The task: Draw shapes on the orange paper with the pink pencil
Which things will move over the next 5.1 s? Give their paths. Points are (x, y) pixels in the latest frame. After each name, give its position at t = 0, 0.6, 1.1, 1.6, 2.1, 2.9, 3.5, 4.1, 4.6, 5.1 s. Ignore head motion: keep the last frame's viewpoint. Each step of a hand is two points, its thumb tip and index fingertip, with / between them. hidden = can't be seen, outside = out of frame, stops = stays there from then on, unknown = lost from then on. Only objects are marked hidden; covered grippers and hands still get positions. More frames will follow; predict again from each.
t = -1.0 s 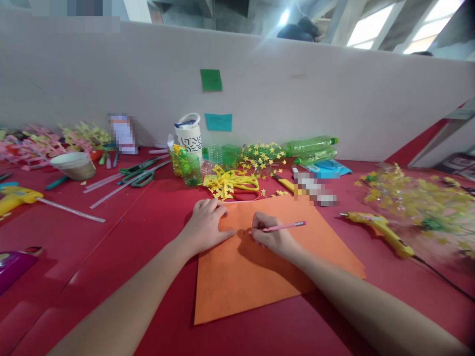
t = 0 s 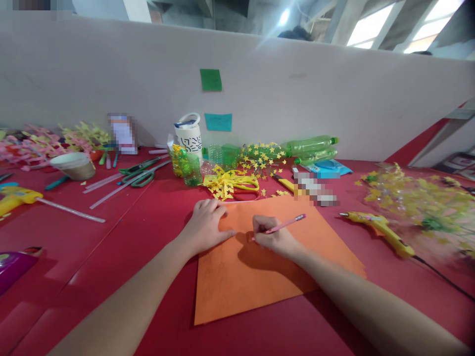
pink pencil: (278, 227) (277, 230) (276, 233) (280, 230) (280, 231) (277, 238) (286, 214) (277, 227) stops
orange paper sheet: (266, 254) (266, 254) (266, 254) (266, 254) (266, 254) (266, 254) (265, 253) (251, 242) stops
left hand: (236, 232)/(227, 218) (237, 232)/(227, 218) (236, 231)/(227, 218) (237, 231)/(227, 219) (236, 232)/(227, 218) (236, 232)/(227, 217) (213, 216)/(228, 213) (235, 231)/(228, 205) stops
right hand: (257, 238)/(261, 238) (253, 238)/(257, 238) (252, 238)/(255, 238) (256, 235)/(261, 236) (257, 235)/(262, 235) (254, 243)/(257, 243) (258, 216)/(262, 223) (254, 237)/(254, 234) (251, 237)/(254, 237) (250, 232)/(255, 233)

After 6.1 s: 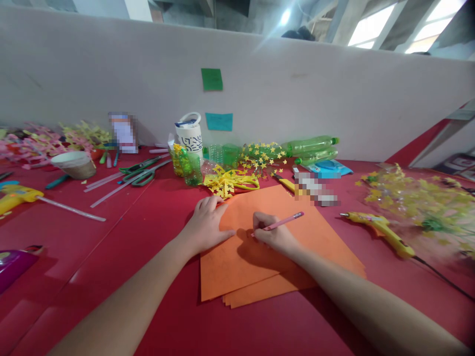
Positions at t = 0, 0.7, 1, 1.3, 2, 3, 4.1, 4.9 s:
pink pencil: (278, 223) (275, 230) (275, 233) (276, 233) (279, 229) (277, 236) (278, 224) (279, 226)

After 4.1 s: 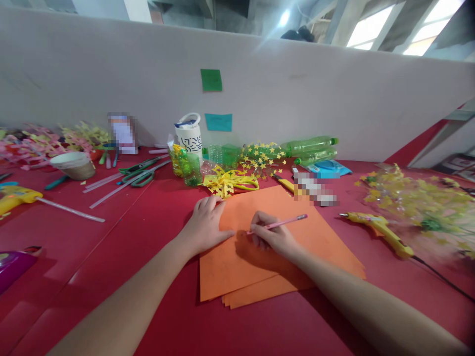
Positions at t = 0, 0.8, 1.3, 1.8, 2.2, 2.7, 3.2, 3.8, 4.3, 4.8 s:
left hand: (234, 231)/(228, 204) (234, 233)/(231, 212) stops
right hand: (252, 228)/(256, 232) (252, 227)/(253, 228) (254, 238)/(257, 237) (253, 242)/(257, 241) (252, 236)/(257, 236) (253, 235)/(257, 235) (256, 237)/(261, 237) (257, 240)/(263, 239) (253, 241)/(257, 241) (251, 242)/(255, 241)

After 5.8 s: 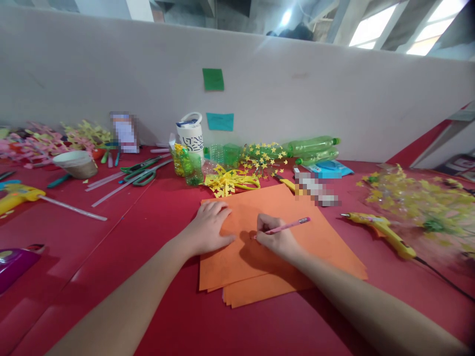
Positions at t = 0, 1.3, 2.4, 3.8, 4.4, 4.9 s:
right hand: (259, 234)/(265, 235) (255, 242)/(259, 241) (255, 245)/(256, 244) (253, 240)/(256, 241) (255, 244)/(259, 243) (257, 246)/(260, 244)

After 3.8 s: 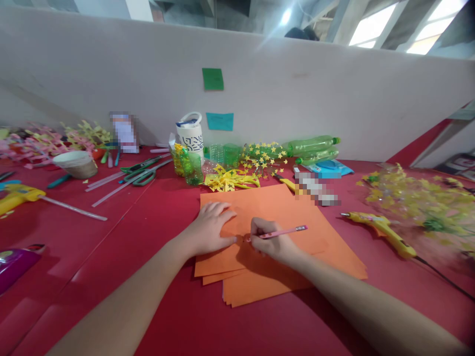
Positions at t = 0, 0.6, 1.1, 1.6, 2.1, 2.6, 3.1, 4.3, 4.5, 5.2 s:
pink pencil: (277, 233) (279, 233) (279, 233) (278, 237) (278, 241) (279, 237) (280, 237) (281, 229) (285, 224) (276, 235)
right hand: (253, 240)/(256, 241) (255, 244)/(259, 242) (257, 246)/(260, 244) (254, 247)/(256, 247) (254, 247)/(256, 247) (255, 243)/(260, 242) (257, 243)/(260, 242) (254, 233)/(256, 239) (256, 225)/(258, 230) (256, 252)/(255, 250)

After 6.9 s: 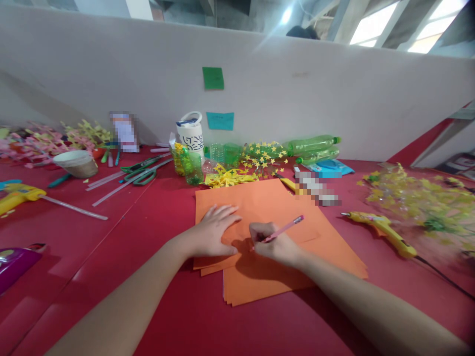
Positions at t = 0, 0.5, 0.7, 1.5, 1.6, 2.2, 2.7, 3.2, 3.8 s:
pink pencil: (278, 232) (278, 236) (278, 238) (278, 241) (279, 239) (281, 237) (281, 244) (281, 244) (288, 239)
left hand: (236, 252)/(242, 220) (236, 252)/(242, 220) (235, 252)/(241, 220) (236, 252)/(242, 220) (236, 252)/(242, 220) (237, 252)/(242, 220) (238, 252)/(242, 220) (237, 252)/(242, 220) (207, 201)/(201, 186)
right hand: (259, 247)/(261, 246) (256, 249)/(259, 248) (253, 250)/(257, 249) (253, 250)/(257, 249) (254, 249)/(258, 247) (257, 245)/(261, 244) (255, 253)/(260, 253) (254, 254)/(259, 254) (262, 223)/(260, 224)

